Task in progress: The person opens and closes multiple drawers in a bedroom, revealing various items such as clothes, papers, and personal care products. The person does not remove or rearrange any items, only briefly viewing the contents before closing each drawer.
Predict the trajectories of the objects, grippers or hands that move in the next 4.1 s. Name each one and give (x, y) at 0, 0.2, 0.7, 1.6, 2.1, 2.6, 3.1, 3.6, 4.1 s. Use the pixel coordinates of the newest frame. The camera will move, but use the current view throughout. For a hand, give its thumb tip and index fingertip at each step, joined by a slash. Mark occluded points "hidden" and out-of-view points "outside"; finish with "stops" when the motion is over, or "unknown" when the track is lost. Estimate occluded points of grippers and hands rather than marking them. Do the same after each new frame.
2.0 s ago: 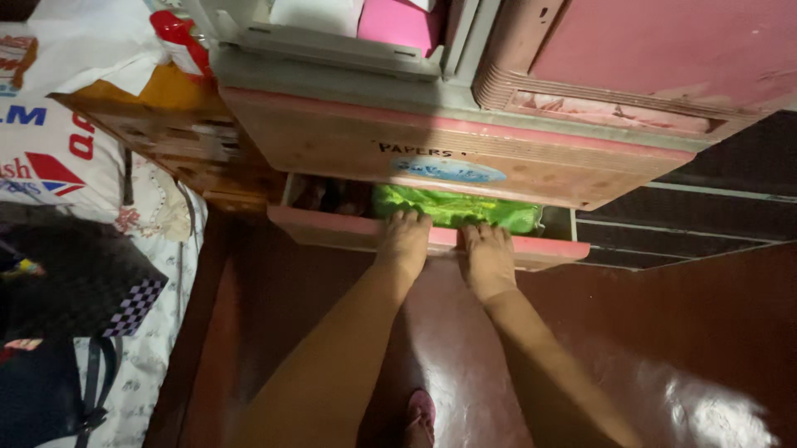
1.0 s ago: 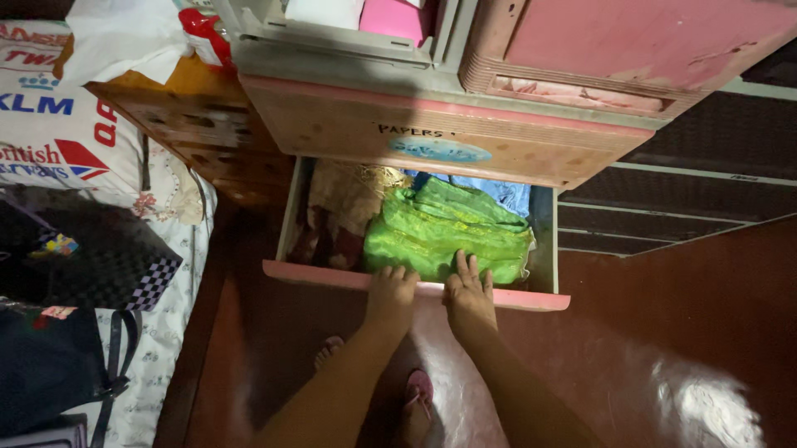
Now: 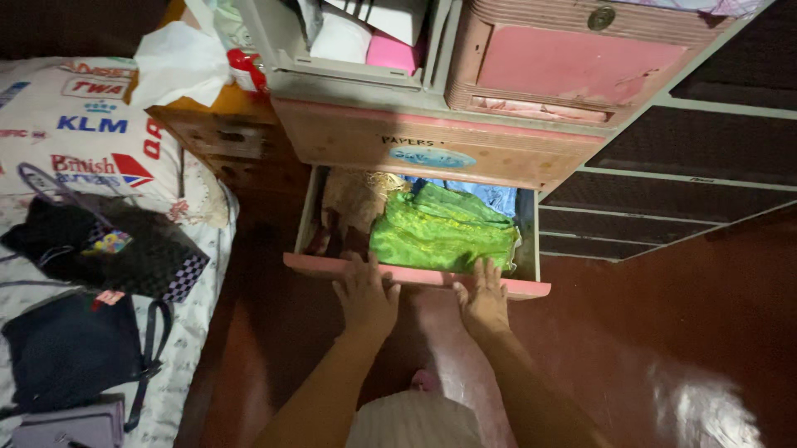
pink plastic drawer with large KURTINA label: (418, 244) (418, 244) (418, 244) (419, 245) (419, 223) (428, 207) (431, 204) (429, 187) (419, 183)
left hand: (398, 288)/(370, 255) (395, 288)/(364, 255) (397, 290)/(364, 258) (383, 275)/(373, 274) (389, 242)/(383, 237) (427, 208)/(415, 186) (452, 200)/(443, 191) (395, 208)/(395, 199) (392, 187)/(392, 186)
right hand: (456, 286)/(481, 259) (458, 287)/(485, 262) (459, 287)/(484, 261) (462, 281)/(460, 284) (452, 252)/(451, 248) (470, 226)/(466, 218) (446, 228)/(468, 208) (449, 209)/(466, 186) (450, 196)/(465, 170)

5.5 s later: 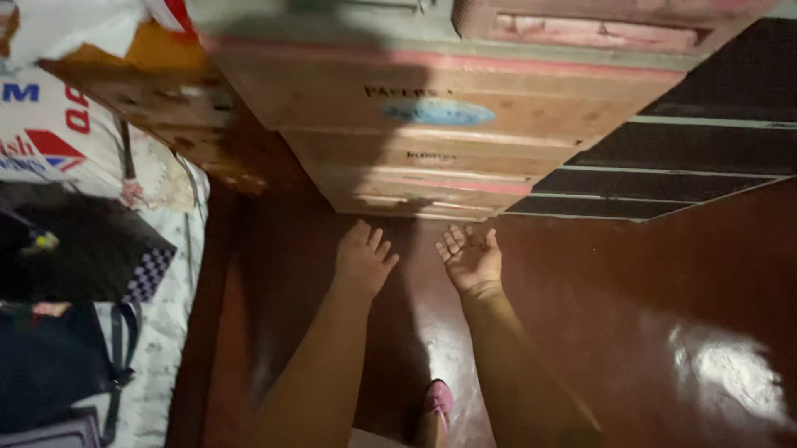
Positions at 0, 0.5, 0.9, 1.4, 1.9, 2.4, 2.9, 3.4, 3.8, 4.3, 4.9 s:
pink plastic drawer with oval Orocan sticker: (426, 192) (426, 192) (426, 192) (437, 188) (433, 196) (430, 224) (429, 246) (431, 253) stops
left hand: (356, 227)/(369, 223) (376, 225)/(387, 228) (381, 202)/(397, 206) (383, 184)/(401, 186) (381, 199)/(395, 197) (374, 240)/(393, 239) (373, 273)/(390, 265) (380, 281)/(388, 274) (404, 276)/(404, 282) (406, 275)/(415, 285) (410, 293)/(415, 295)
right hand: (493, 233)/(465, 226) (496, 229)/(470, 226) (496, 211)/(470, 210) (489, 192)/(462, 192) (486, 208)/(457, 205) (484, 250)/(453, 245) (485, 282)/(454, 275) (485, 287)/(458, 282) (484, 287)/(461, 287) (474, 289)/(467, 282) (471, 291)/(463, 274)

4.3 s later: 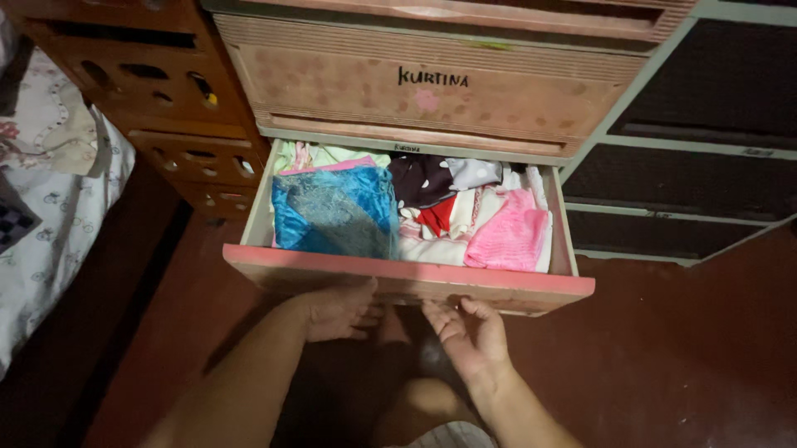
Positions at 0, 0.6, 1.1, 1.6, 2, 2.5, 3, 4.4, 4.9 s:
pink plastic drawer with oval Orocan sticker: (408, 253) (409, 255) (413, 246) (413, 215) (420, 192) (418, 181) (417, 179) (416, 169) (416, 169)
pink plastic drawer: (416, 237) (416, 237) (416, 237) (416, 237) (416, 237) (416, 237) (416, 237) (417, 235) (416, 258)
left hand: (373, 280)/(388, 303) (377, 306)/(386, 312) (382, 289)/(395, 292) (383, 216)/(391, 216) (383, 187)/(400, 187) (389, 168)/(400, 168) (396, 155)/(404, 154) (411, 132)/(398, 133) (413, 135)/(400, 131)
right hand: (467, 301)/(457, 294) (464, 303)/(453, 284) (473, 290)/(470, 274) (467, 234)/(468, 222) (473, 204)/(472, 189) (477, 177)/(469, 168) (482, 169)/(471, 165) (430, 234)/(431, 234) (423, 264)/(418, 263)

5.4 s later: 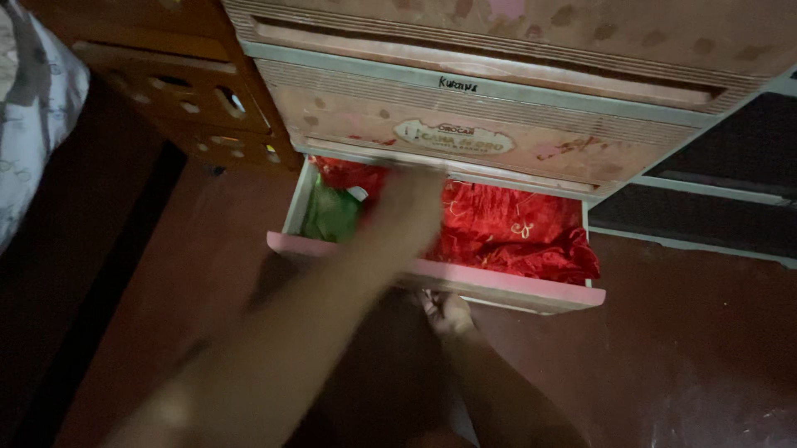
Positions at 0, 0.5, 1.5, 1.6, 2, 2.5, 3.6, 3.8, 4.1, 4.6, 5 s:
pink plastic drawer: (436, 265) (436, 284) (440, 284) (440, 284) (440, 284) (435, 283) (447, 245) (443, 240) (438, 236) (440, 244) (448, 225)
red satin cloth: (486, 227) (486, 227) (486, 227) (486, 227) (486, 227) (486, 227) (486, 227) (469, 211) (463, 202) stops
left hand: (429, 195)/(434, 186) (423, 305)/(423, 295) (407, 302)/(419, 265) (391, 308)/(407, 270) (387, 318)/(397, 275) (405, 327)/(404, 317) (403, 264)/(389, 227) (403, 276)/(385, 228) (414, 259)/(385, 215) (453, 245)/(441, 215) (427, 242)/(420, 198)
right hand: (447, 277)/(431, 273) (433, 324)/(431, 317) (458, 329)/(452, 290) (468, 328)/(449, 287) (466, 335)/(446, 289) (457, 337)/(452, 324) (515, 265)/(531, 248) (534, 225)/(566, 212) (502, 213)/(519, 206) (466, 255)/(466, 252) (475, 226)/(473, 228)

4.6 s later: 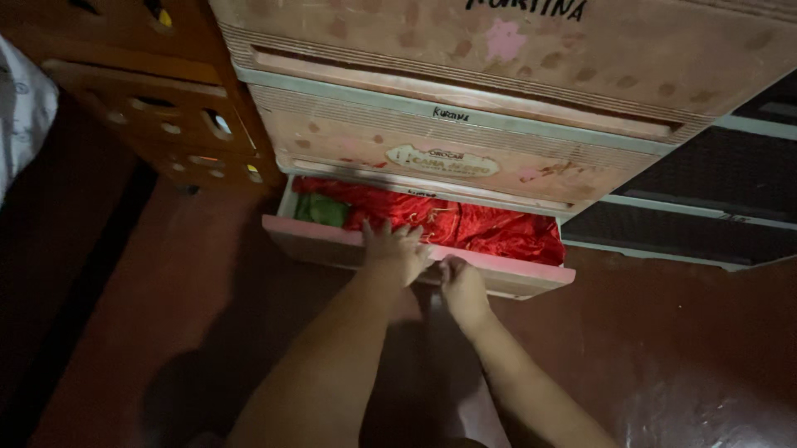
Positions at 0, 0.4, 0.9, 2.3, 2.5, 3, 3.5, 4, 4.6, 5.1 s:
pink plastic drawer: (418, 253) (426, 235) (423, 219) (420, 228) (422, 227) (421, 226) (412, 230) (407, 211) (399, 204) (399, 204)
red satin cloth: (448, 224) (448, 224) (448, 224) (448, 203) (452, 207) (448, 203) (442, 211) hidden hidden hidden
left hand: (431, 253)/(418, 224) (407, 251)/(398, 208) (397, 248)/(379, 206) (400, 230)/(399, 194) (402, 225)/(399, 192) (397, 227)/(395, 194) (367, 233)/(369, 209) (347, 254)/(350, 220) (208, 234)/(206, 254) (98, 234)/(99, 228)
right hand: (444, 262)/(444, 259) (452, 234)/(450, 236) (443, 215)/(445, 208) (459, 219)/(464, 213) (519, 217)/(539, 209) (489, 205)/(501, 206) (427, 226)/(422, 238) (435, 200)/(430, 204) (301, 180)/(291, 189) (187, 122)/(179, 129)

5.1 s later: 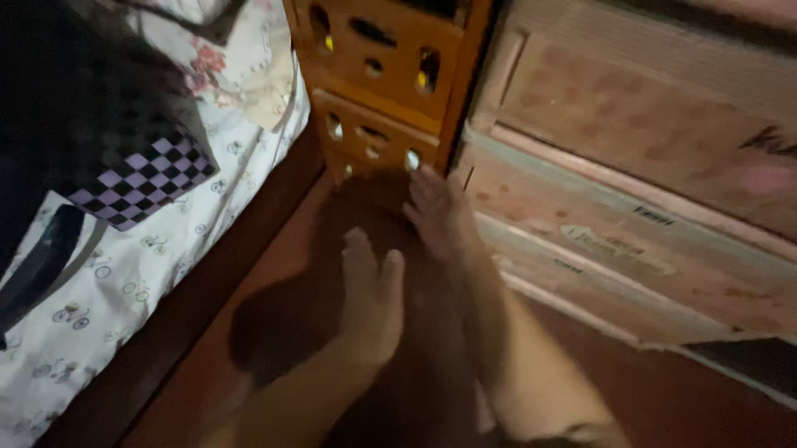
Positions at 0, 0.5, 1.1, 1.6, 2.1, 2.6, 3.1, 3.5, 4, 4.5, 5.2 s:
left hand: (398, 249)/(358, 233) (404, 337)/(367, 291) (246, 177)/(199, 129) outside outside outside outside outside outside outside outside
right hand: (453, 169)/(419, 165) (451, 170)/(418, 180) (414, 80)/(360, 113) outside outside outside outside outside outside outside outside

